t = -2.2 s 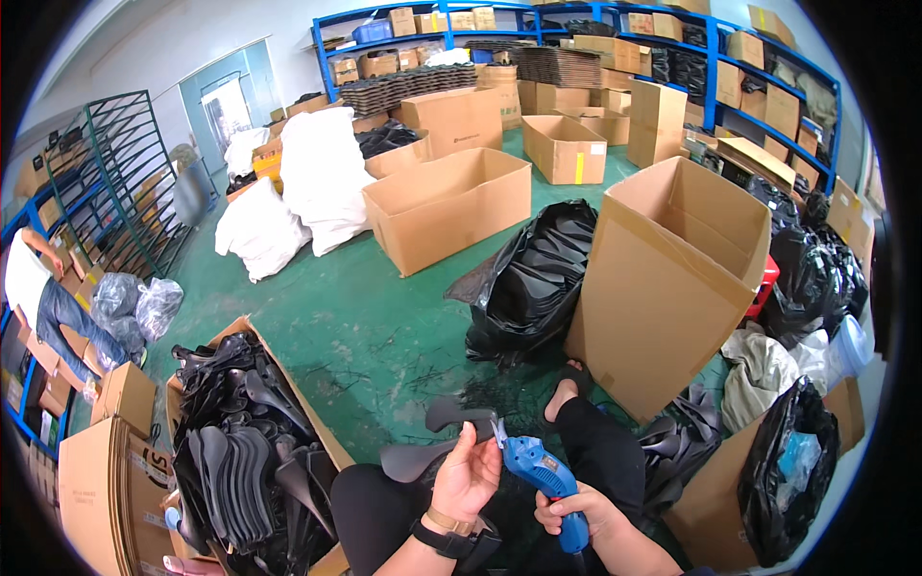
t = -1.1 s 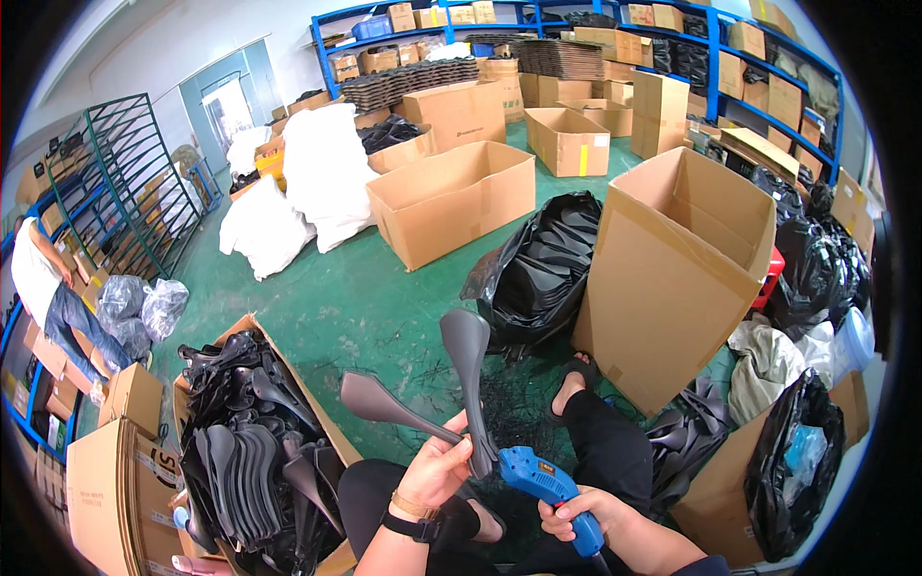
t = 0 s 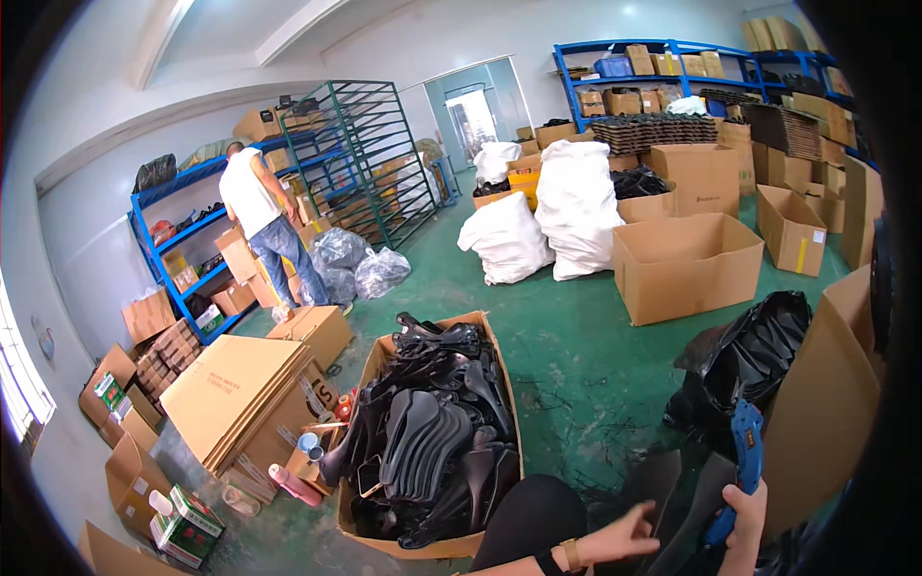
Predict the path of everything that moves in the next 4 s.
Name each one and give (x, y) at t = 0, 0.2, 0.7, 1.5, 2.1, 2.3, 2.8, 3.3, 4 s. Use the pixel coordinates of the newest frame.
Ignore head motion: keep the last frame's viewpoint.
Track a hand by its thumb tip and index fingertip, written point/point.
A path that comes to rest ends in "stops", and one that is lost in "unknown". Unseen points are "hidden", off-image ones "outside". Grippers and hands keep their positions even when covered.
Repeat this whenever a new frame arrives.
blue electric scissors: (748, 461) (713, 481) (699, 518) (690, 548) (692, 551) (703, 528) (727, 476) (718, 501) (658, 569)
black bicycle saddle cover: (680, 504) (671, 529) (626, 491) (659, 470) (665, 499) (662, 502) (673, 473) (665, 481) (625, 450)
left hand: (657, 545)/(665, 510) (663, 498)/(667, 492) (632, 443)/(636, 433) (665, 452)/(672, 460) (677, 474)/(681, 480) (676, 482)/(679, 486) (655, 490)/(652, 474) (652, 491)/(650, 468) (619, 444)/(647, 453)
right hand: (730, 485)/(740, 469) (688, 522)/(708, 492) (690, 546)/(684, 539) outside/(672, 572) outside/(671, 573) (694, 556)/(683, 551) (701, 505)/(710, 493) (697, 531)/(705, 514) outside

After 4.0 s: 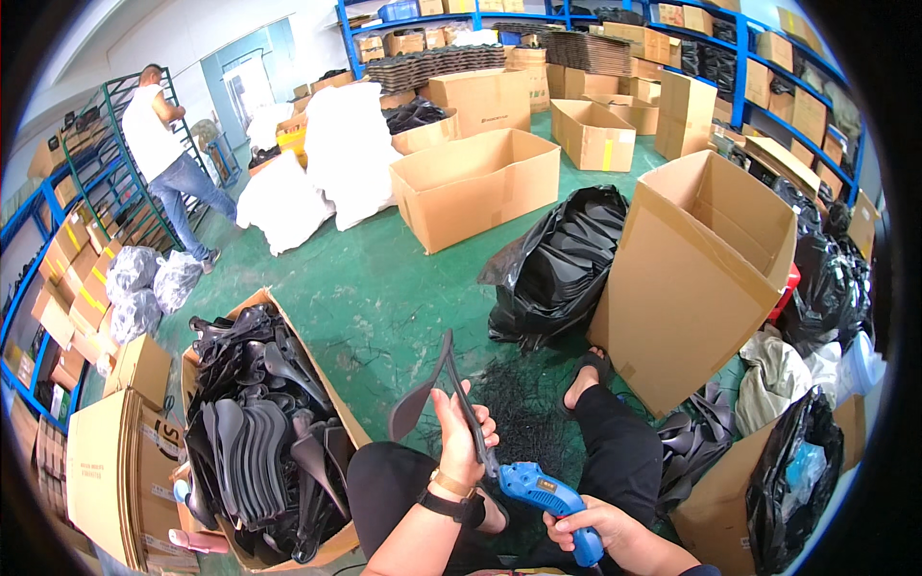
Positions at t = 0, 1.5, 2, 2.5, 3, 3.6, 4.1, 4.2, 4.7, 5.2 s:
blue electric scissors: (552, 495) (561, 494) (554, 469) (554, 442) (593, 431) (757, 262) (607, 408) (578, 412) (553, 433) (543, 463)
black bicycle saddle cover: (444, 392) (472, 401) (477, 414) (492, 442) (476, 436) (687, 187) hidden hidden hidden hidden
black bicycle saddle cover: (320, 461) (320, 461) (320, 461) (320, 461) (320, 461) (321, 461) (290, 433) (275, 430) (458, 423) (417, 406)
left hand: (431, 390)/(473, 385) (471, 404)/(491, 369) (478, 419)/(485, 394) (473, 439)/(508, 452) (459, 436)/(445, 407) (337, 479)/(323, 477) (312, 472)/(286, 461) (329, 458)/(312, 441) (506, 449)/(527, 435) (431, 423)/(457, 418)
right hand: (561, 524)/(549, 523) (568, 525)/(554, 522) (557, 499)/(545, 497) (551, 473)/(540, 467) (587, 471)/(576, 456) (748, 286)/(728, 270) (611, 444)/(592, 418) (581, 450)/(567, 431) (546, 470)/(535, 446) (555, 485)/(540, 480)

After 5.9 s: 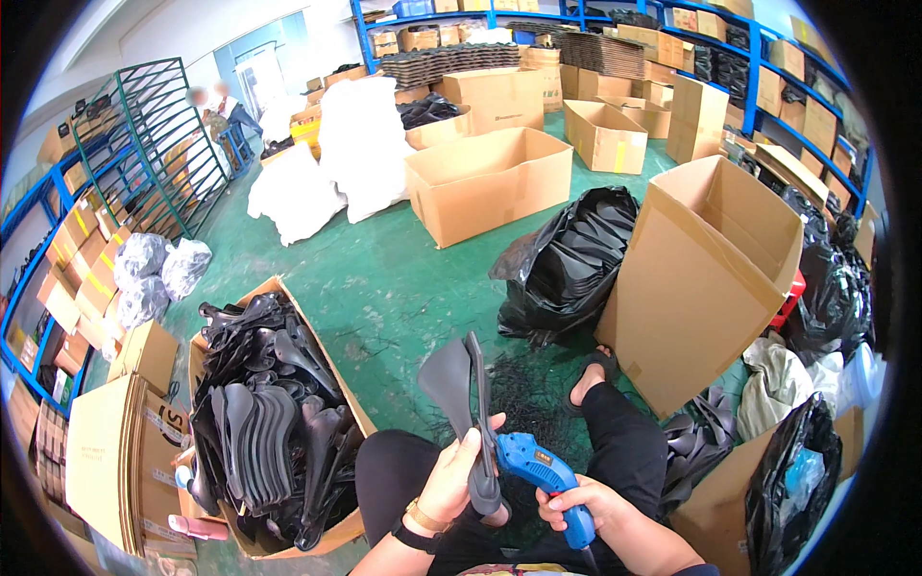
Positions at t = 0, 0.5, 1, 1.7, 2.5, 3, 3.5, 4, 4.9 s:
blue electric scissors: (549, 472) (536, 447) (559, 474) (550, 466) (572, 458) (588, 390) (599, 417) (590, 475) (585, 471)
black bicycle saddle cover: (467, 410) (450, 436) (459, 455) (487, 486) (485, 480) (520, 433) (506, 429) (499, 420) (470, 387)
left hand: (475, 429)/(499, 419) (495, 443)/(503, 436) (435, 418)/(462, 432) (474, 439)/(501, 455) (489, 449)/(502, 464) (521, 478)/(538, 436) (520, 421)/(533, 428) (511, 420)/(518, 431) (488, 433)/(485, 397)
right hand: (556, 503)/(542, 500) (532, 475)/(524, 464) (565, 502)/(552, 499) (554, 494)/(544, 490) (576, 486)/(563, 482) (571, 429)/(581, 414) (594, 451)/(586, 443) (594, 506)/(582, 502) (589, 502)/(577, 499)

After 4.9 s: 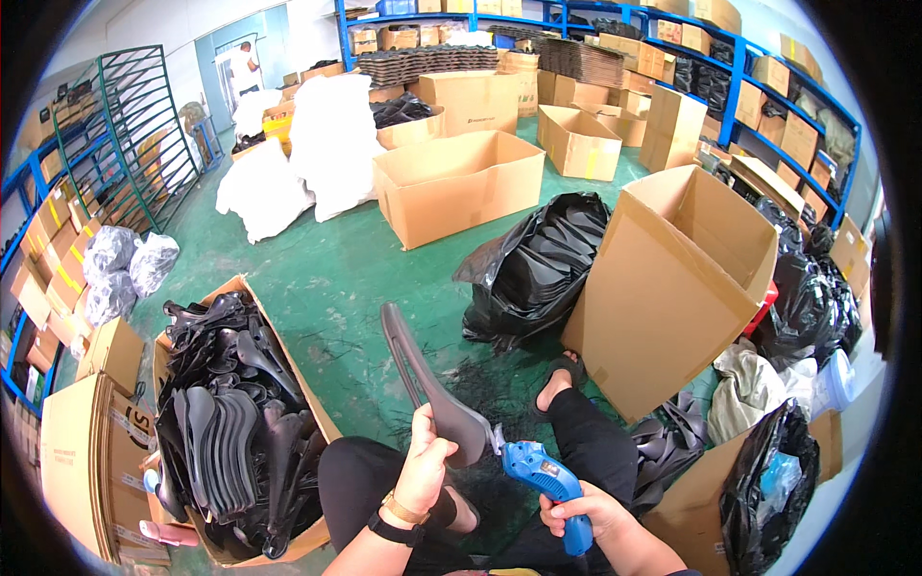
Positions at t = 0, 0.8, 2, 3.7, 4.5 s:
blue electric scissors: (553, 480) (542, 473) (566, 379) (554, 488) (587, 377)
black bicycle saddle cover: (432, 396) (475, 430) (450, 401) (445, 378) (477, 415)
left hand: (452, 442)/(449, 405) (462, 449)/(473, 446) (493, 465)/(499, 448) (474, 424)/(478, 386) (497, 476)/(505, 439)
right hand: (558, 511)/(546, 507) (545, 505)/(534, 501) (548, 419)/(549, 399) (561, 518)/(547, 515) (580, 404)/(571, 394)

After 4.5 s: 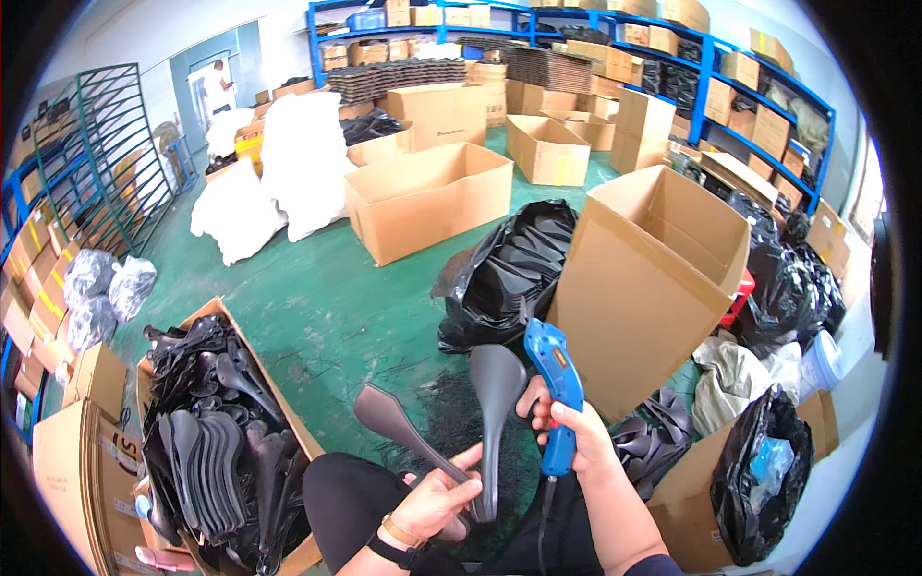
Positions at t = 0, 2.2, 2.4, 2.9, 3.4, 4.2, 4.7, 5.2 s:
blue electric scissors: (560, 382) (545, 395) (503, 417) (520, 447) (507, 505) (516, 498) (511, 485) (503, 462)
black bicycle saddle cover: (454, 425) (460, 406) (432, 421) (432, 415) (382, 410) (404, 413) (422, 428) (422, 444)
left hand: (478, 483)/(484, 447) (447, 438)/(424, 422) (440, 429)/(450, 423) (436, 429)/(420, 406) (375, 409)/(414, 399) (407, 408)/(428, 385) (426, 426)/(439, 397) (427, 443)/(448, 440)
right hand: (554, 409)/(546, 399) (529, 430)/(533, 412) (499, 456)/(505, 432) (529, 485)/(506, 473) (519, 533)/(507, 533) (528, 525)/(514, 524) (517, 516)/(504, 515) (504, 489)/(496, 488)

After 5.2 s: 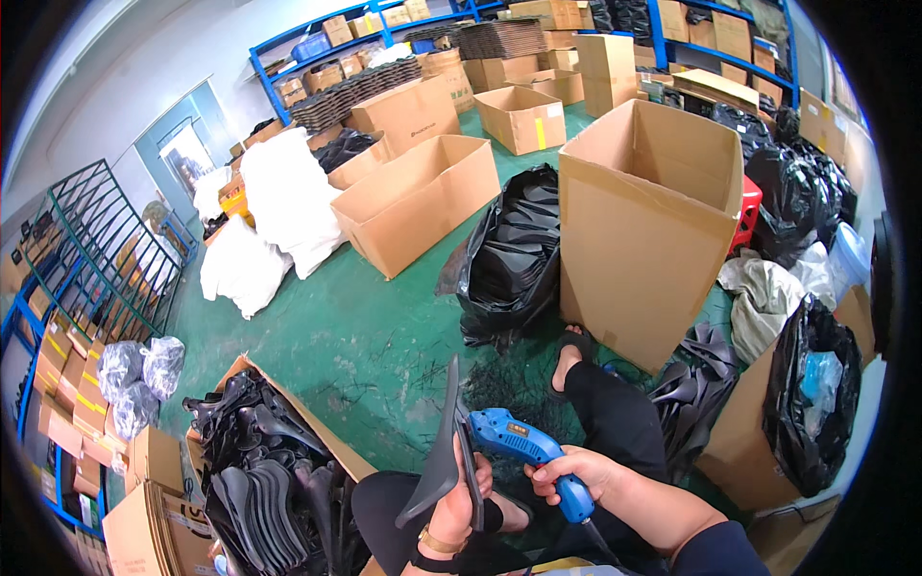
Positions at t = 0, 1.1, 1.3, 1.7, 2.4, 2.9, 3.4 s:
blue electric scissors: (534, 448) (560, 493) (542, 484) (552, 486) (566, 512) hidden hidden
black bicycle saddle cover: (447, 449) (484, 442) (491, 420) (480, 442) (644, 217) hidden hidden
left hand: (449, 449)/(475, 439) (462, 466)/(443, 434) (474, 470)/(465, 437) (471, 470)/(486, 442) (469, 451)/(461, 427) (449, 412)/(441, 402) (471, 416)/(466, 403)
right hand: (539, 476)/(533, 475) (533, 484)/(537, 468) (539, 491)/(547, 477) (541, 480)/(545, 461) (692, 247)/(692, 227) (442, 525)/(458, 504) (483, 531)/(483, 513)

